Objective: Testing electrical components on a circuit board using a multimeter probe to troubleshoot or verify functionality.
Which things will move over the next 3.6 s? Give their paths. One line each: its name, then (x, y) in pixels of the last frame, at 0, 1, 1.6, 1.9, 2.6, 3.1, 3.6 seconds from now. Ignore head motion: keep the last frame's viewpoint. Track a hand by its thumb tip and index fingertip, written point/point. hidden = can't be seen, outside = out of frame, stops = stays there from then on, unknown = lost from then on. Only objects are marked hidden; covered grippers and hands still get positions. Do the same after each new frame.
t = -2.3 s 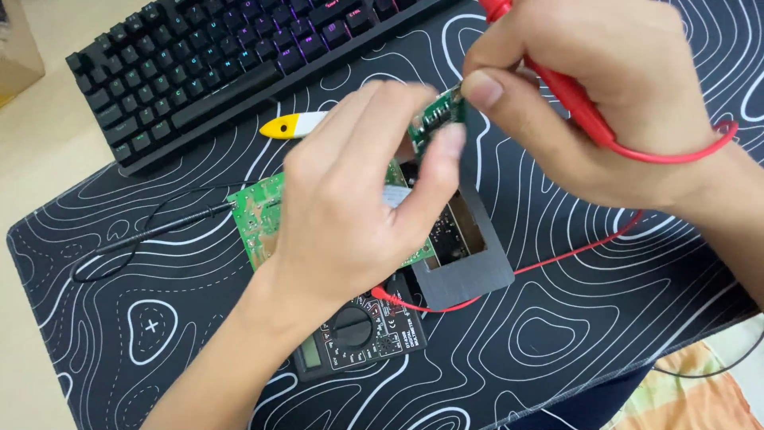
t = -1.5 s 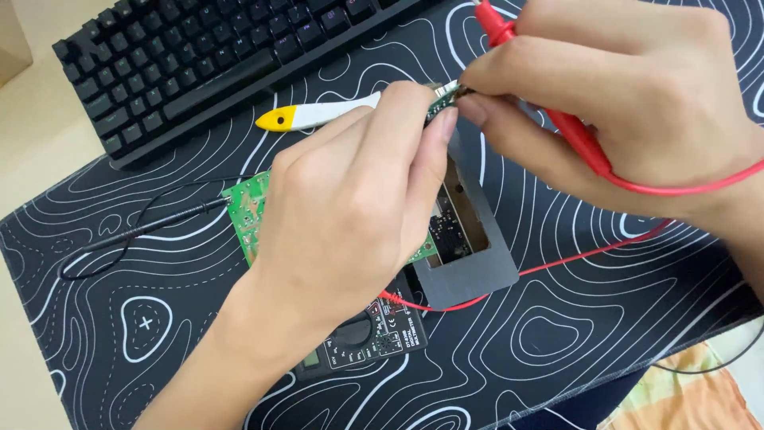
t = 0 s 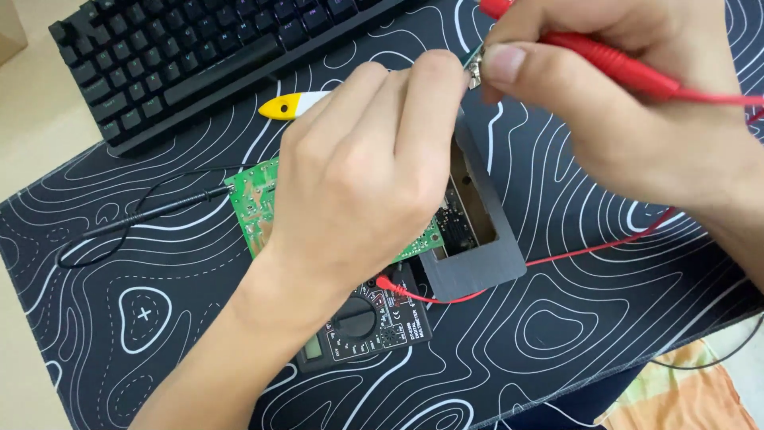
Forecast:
small green circuit board: (470, 60) (398, 63) (406, 97) (422, 103) (412, 116) (410, 140) (406, 139)
red multimeter probe: (591, 55) (581, 75) (554, 136) (579, 120) (511, 70) (516, 133) (514, 138)
thin bent metal tab: hidden hidden hidden hidden (460, 124) (457, 160) hidden
left hand: (399, 68)/(426, 114) (432, 68)/(405, 107) (435, 97)/(362, 160) (450, 117)/(377, 180) (449, 119)/(383, 177) (418, 135)/(352, 191) (427, 131)/(362, 187)
right hand: (489, 51)/(496, 90) (473, 57)/(480, 25) (467, 85)/(483, 93) (489, 79)/(512, 109) (468, 96)/(482, 100) (485, 121)/(497, 119) (481, 119)/(491, 129)

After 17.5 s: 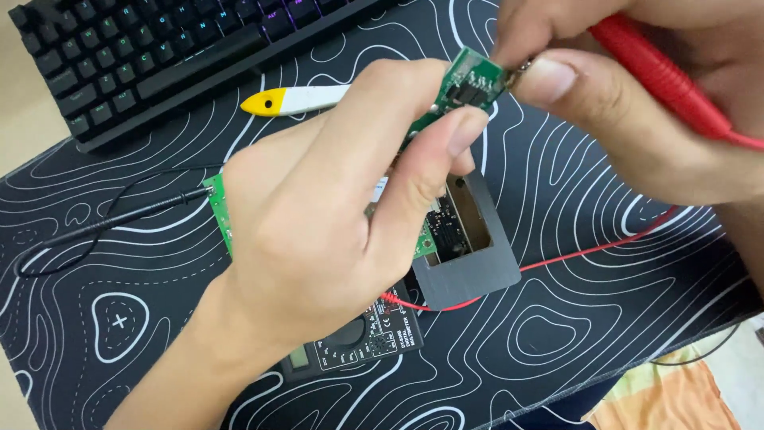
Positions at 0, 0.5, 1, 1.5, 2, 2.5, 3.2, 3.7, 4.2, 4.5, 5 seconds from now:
small green circuit board: (460, 91) (441, 98) (422, 75) (450, 80) (459, 113) (428, 135) (439, 55) (459, 24) (458, 5) (447, 8) (433, 6)
red multimeter probe: hidden hidden (571, 125) (613, 63) (652, 82) (573, 88) (570, 78) (567, 72) (568, 59) (566, 44) (565, 47)
thin bent metal tab: hidden hidden (462, 77) (487, 74) (484, 88) (487, 133) hidden hidden (486, 24) (478, 26) (475, 26)
left hand: (457, 122)/(457, 103) (445, 111)/(441, 122) (427, 99)/(409, 99) (438, 112)/(434, 100) (427, 97)/(430, 85) (424, 93)/(421, 83) (430, 76)/(426, 50) (440, 60)/outside (438, 59)/(405, 83) (427, 47)/(396, 75) (427, 41)/(405, 78)

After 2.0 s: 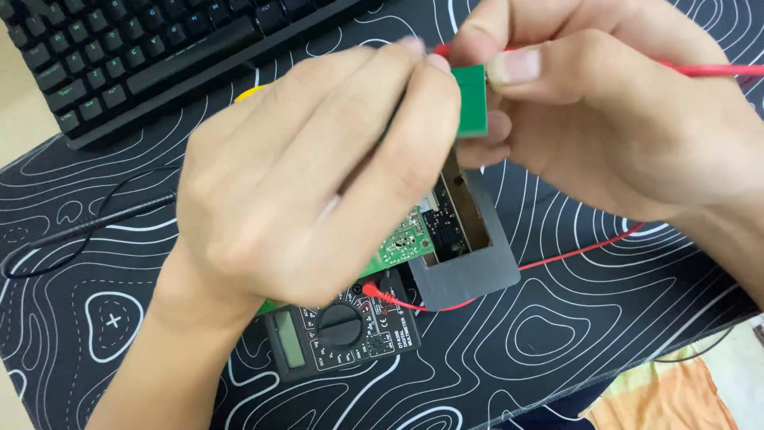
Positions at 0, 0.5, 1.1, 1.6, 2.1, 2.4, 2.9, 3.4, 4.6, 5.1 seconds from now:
small green circuit board: (466, 102) (432, 126) (445, 40) (464, 10) outside outside outside (453, 20) (447, 77) (463, 17)
red multimeter probe: (668, 68) (579, 80) (568, 75) (564, 72) (543, 68) (539, 51) (562, 38) (549, 53) (569, 79) (525, 86)
thin bent metal tab: (491, 75) (493, 123) hidden hidden (492, 10) (484, 12) (481, 11) hidden hidden hidden
left hand: (433, 83)/(436, 71) (430, 80)/(426, 70) (434, 63)/(431, 35) (445, 46)/outside (443, 44)/(409, 70) (432, 31)/(399, 62) (432, 25)/(409, 64) (448, 55)/(422, 96) (433, 109)/(383, 135) (404, 20)/(414, 89)
right hand: (498, 67)/(474, 87) (490, 80)/(484, 91) unknown

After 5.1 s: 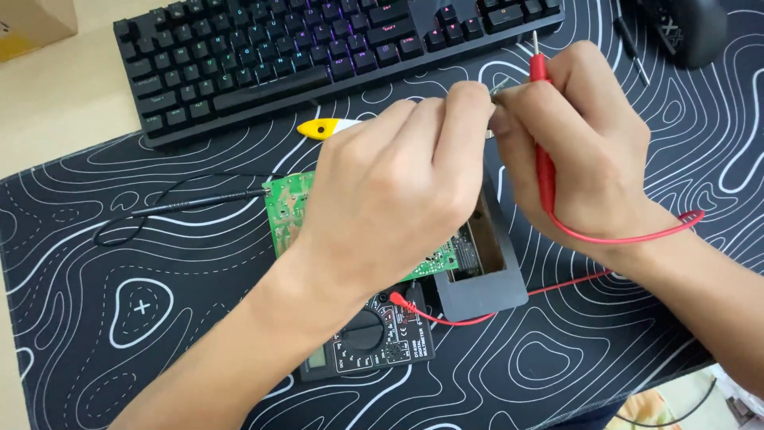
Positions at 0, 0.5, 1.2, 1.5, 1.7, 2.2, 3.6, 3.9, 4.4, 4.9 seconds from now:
small green circuit board: (494, 96) (385, 44) (404, 98) (408, 110) (412, 112) (412, 113) (445, 142) (441, 148) (436, 149) (431, 147)
red multimeter probe: (543, 143) (535, 113) (531, 125) (535, 127) (549, 121) (538, 132) (665, 203) (554, 166) stops
bunch of small metal strips: (489, 133) (489, 133) (489, 133) (489, 132) (509, 130) (497, 134) (501, 127) (501, 127) (492, 122) (508, 122)
left hand: (456, 92)/(456, 138) (394, 43)/(394, 63) (407, 108)/(398, 125) (417, 119)/(404, 130) (417, 119)/(407, 129) (419, 122)/(407, 128) (444, 166)/(455, 175) (438, 169)/(461, 144) (429, 170)/(450, 136) (425, 170)/(444, 133)
right hand: (515, 94)/(510, 116) (481, 100)/(481, 93) (488, 154)/(465, 112) (493, 133)/(484, 130) (502, 116)/(503, 119) (491, 157)/(485, 129) (574, 189)/(589, 218) (590, 271)/(598, 275) (491, 136)/(482, 123) (522, 127)/(512, 119)

